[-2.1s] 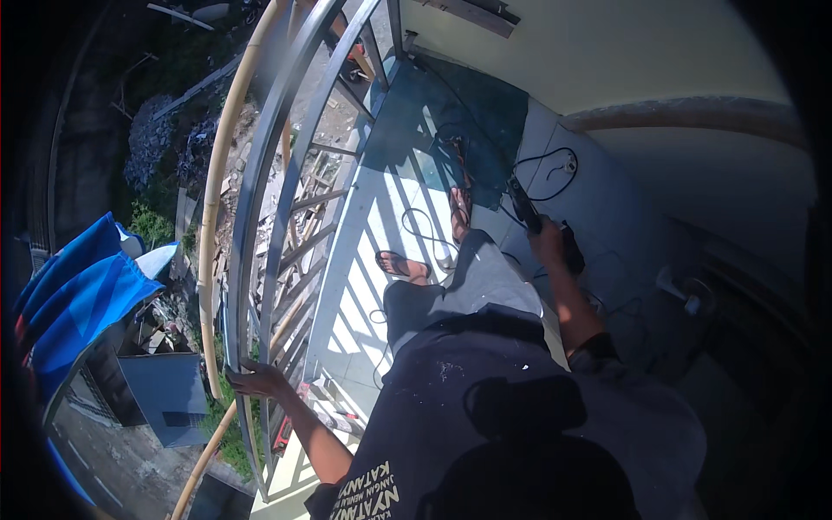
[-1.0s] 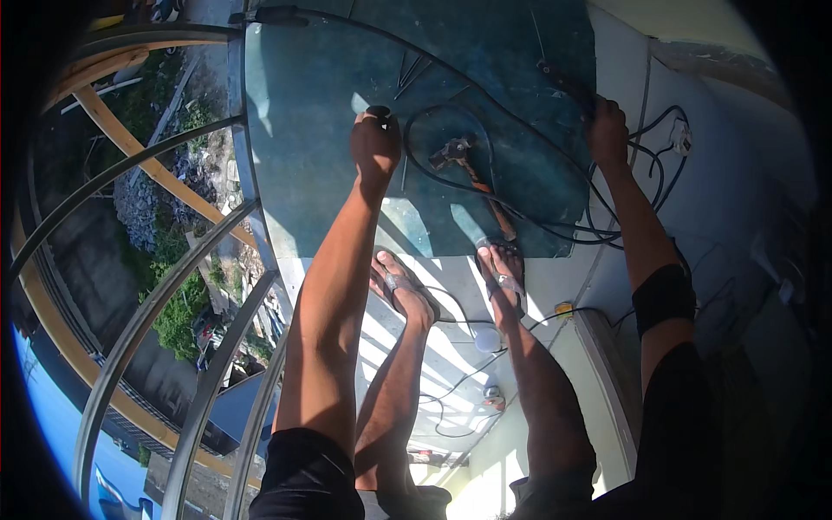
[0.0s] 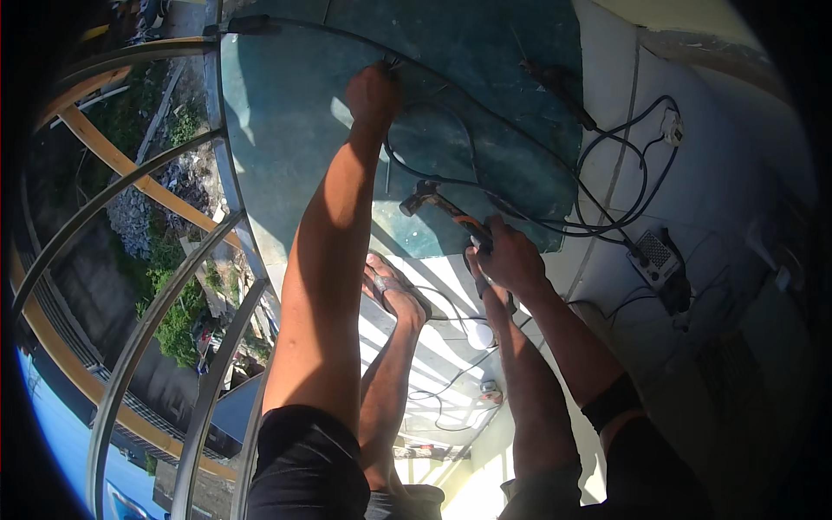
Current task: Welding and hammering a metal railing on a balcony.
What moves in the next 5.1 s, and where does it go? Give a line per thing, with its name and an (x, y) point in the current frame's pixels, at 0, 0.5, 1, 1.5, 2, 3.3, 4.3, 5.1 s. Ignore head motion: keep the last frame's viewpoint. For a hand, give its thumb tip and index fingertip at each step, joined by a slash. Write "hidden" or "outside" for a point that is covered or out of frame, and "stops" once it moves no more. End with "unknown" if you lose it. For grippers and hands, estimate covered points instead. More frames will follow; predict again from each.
ball-peen hammer with orange and black handle: (455, 216) (460, 283) (478, 277) (517, 372) outside outside outside outside
steel nail: (391, 66) (371, 167) (355, 295) (349, 400) hidden outside outside outside
steel nail: (387, 175) (387, 175) (391, 172) hidden hidden outside hidden hidden
left hand: (394, 72)/(387, 74) (385, 87)/(377, 91) (391, 187)/(386, 185) (374, 401)/(366, 396) outside outside outside outside
right hand: (485, 251)/(494, 231) (484, 312)/(488, 282) (501, 316)/(506, 292) (541, 418)/(547, 393) outside outside outside outside

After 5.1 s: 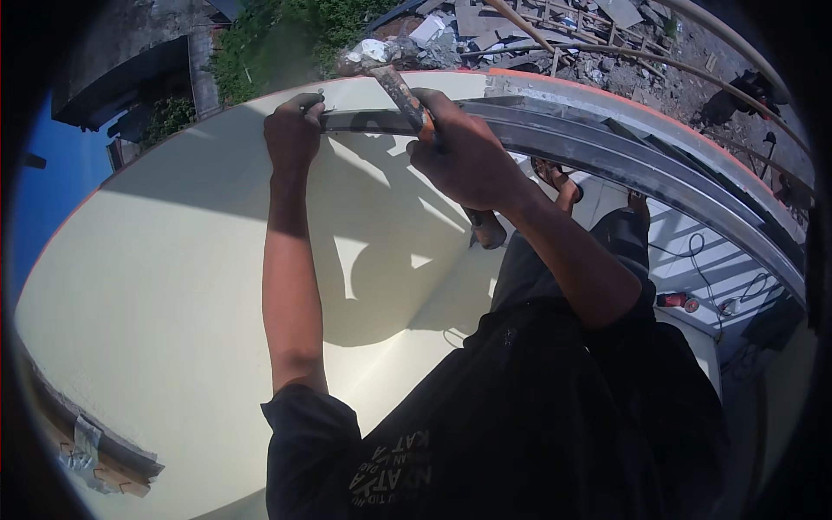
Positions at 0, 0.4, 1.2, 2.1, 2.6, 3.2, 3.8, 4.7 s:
ball-peen hammer with orange and black handle: (426, 133) (415, 129) (388, 120) (390, 130) (392, 126) (389, 133) (396, 124) (401, 116)
left hand: (320, 103)/(317, 96) (333, 107)/(331, 102) (340, 107)/(337, 106) stops
right hand: (415, 152)/(414, 119) (403, 126)/(411, 113) (377, 102)/(383, 101) (375, 116)/(384, 111) (384, 95)/(397, 97) (378, 96)/(391, 97) (373, 112)/(380, 129) (378, 105)/(384, 124)

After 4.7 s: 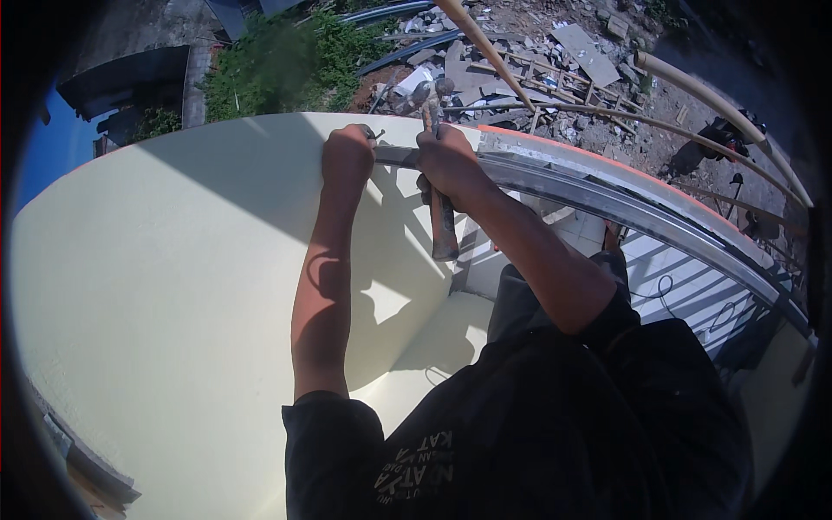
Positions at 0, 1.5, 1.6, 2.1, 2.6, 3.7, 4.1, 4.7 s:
ball-peen hammer with orange and black handle: (437, 156) (440, 156) (492, 113) (425, 164) (439, 151) (429, 160) (442, 156) (436, 155)
steel nail: (377, 135) (362, 151) stops
left hand: (371, 138)/(366, 138) (500, 169)/(501, 166) (507, 160)/(507, 158) (509, 165)/(503, 162) (512, 165)/(502, 162) (520, 183)/(512, 181) (513, 183)/(506, 179) (516, 174)/(502, 186)
right hand: (418, 142)/(418, 161) (447, 161)/(440, 181) (477, 136)/(471, 153) (439, 151)/(440, 172) (436, 160)/(435, 182) (416, 183)/(420, 197) (427, 176)/(426, 191) (420, 178)/(422, 196)

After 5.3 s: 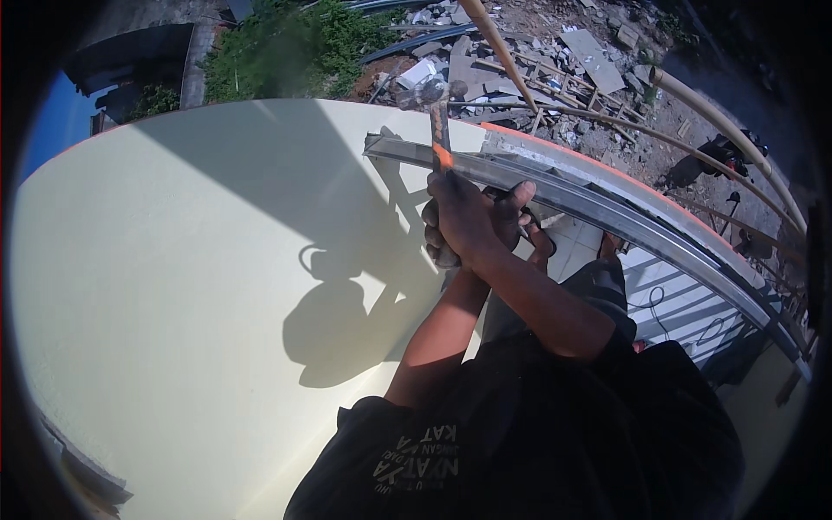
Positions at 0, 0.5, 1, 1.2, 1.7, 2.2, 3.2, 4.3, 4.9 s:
ball-peen hammer with orange and black handle: (442, 157) (422, 169) (416, 179) (442, 163) (441, 170) (523, 147) (478, 139) (501, 157) (468, 167)
steel nail: hidden hidden hidden hidden hidden (497, 206) (463, 180) (391, 151) hidden
left hand: (526, 185)/(521, 183) (525, 184)/(520, 180) (523, 188)/(517, 183) (524, 191)/(517, 184) (511, 189)/(509, 181) (475, 190)/(476, 168) (452, 188)/(452, 175) (393, 152)/(388, 158) (401, 153)/(405, 158)
right hand: (427, 179)/(425, 195) (418, 188)/(421, 204) (420, 186)/(420, 202) (426, 182)/(424, 200) (436, 196)/(440, 210) (514, 192)/(517, 186) (479, 176)/(488, 175) (519, 178)/(516, 160) (486, 158)/(475, 145)

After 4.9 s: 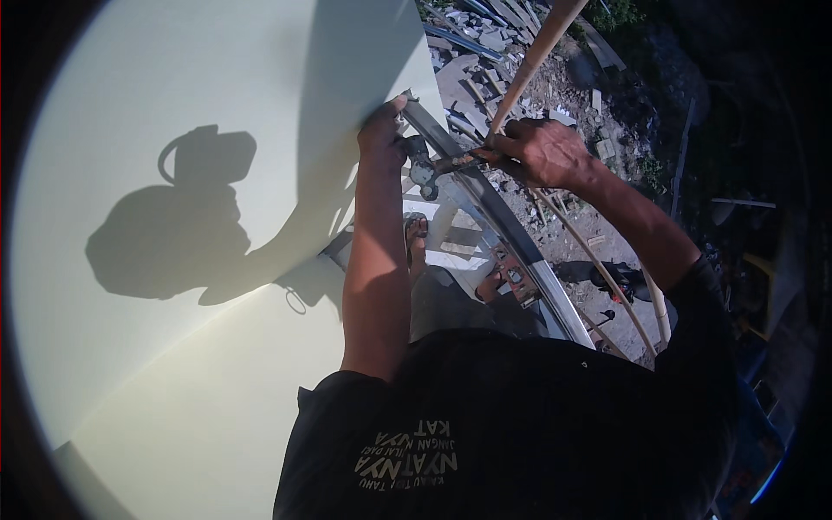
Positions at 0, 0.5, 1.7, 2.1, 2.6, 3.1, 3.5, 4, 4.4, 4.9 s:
ball-peen hammer with orange and black handle: (473, 157) (461, 142) (460, 149) (460, 149) (461, 150) (464, 152) (465, 151) (464, 137) (452, 159) (434, 175)
left hand: (400, 96)/(399, 104) (406, 105)/(405, 108) (407, 112)/(405, 115) (406, 109)/(408, 113) (408, 107)/(410, 114) (410, 146)/(416, 140) (493, 181)/(477, 164) (492, 181)/(479, 169) (489, 185)/(477, 170) (484, 184)/(477, 166)
right hand: (501, 162)/(497, 142) (483, 140)/(479, 123) (483, 146)/(482, 130) (484, 150)/(479, 130) (486, 159)/(482, 140) (495, 160)/(489, 141) (492, 160)/(487, 140) (490, 147)/(485, 128) (479, 170)/(475, 147) (458, 186)/(456, 163)

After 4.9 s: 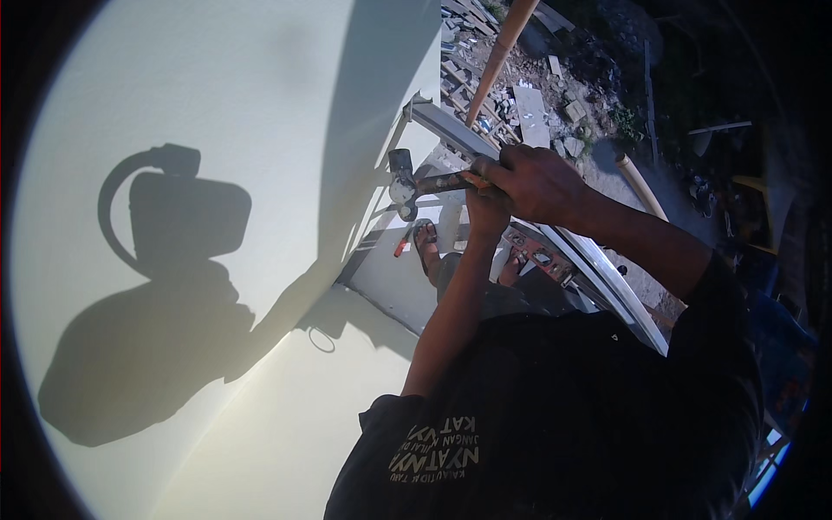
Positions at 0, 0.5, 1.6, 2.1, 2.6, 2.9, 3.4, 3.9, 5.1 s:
ball-peen hammer with orange and black handle: (462, 179) (464, 156) (467, 159) (469, 145) (472, 140) (473, 148) (470, 149) (471, 143) (753, 312)
left hand: (510, 176)/(496, 159) (510, 175)/(501, 161) (519, 179)/(501, 158) (521, 179)/(502, 156) (523, 189)/(502, 160) (522, 191)/(503, 162) (522, 194)/(503, 164) (521, 195)/(500, 164) (612, 162)/(616, 124)
right hand: (494, 186)/(484, 160) (492, 177)/(485, 151) (496, 165)/(491, 138) (501, 155)/(493, 130) (501, 149)/(493, 123) (502, 148)/(496, 125) (502, 152)/(496, 128) (500, 150)/(489, 123) (744, 331)/(734, 320)

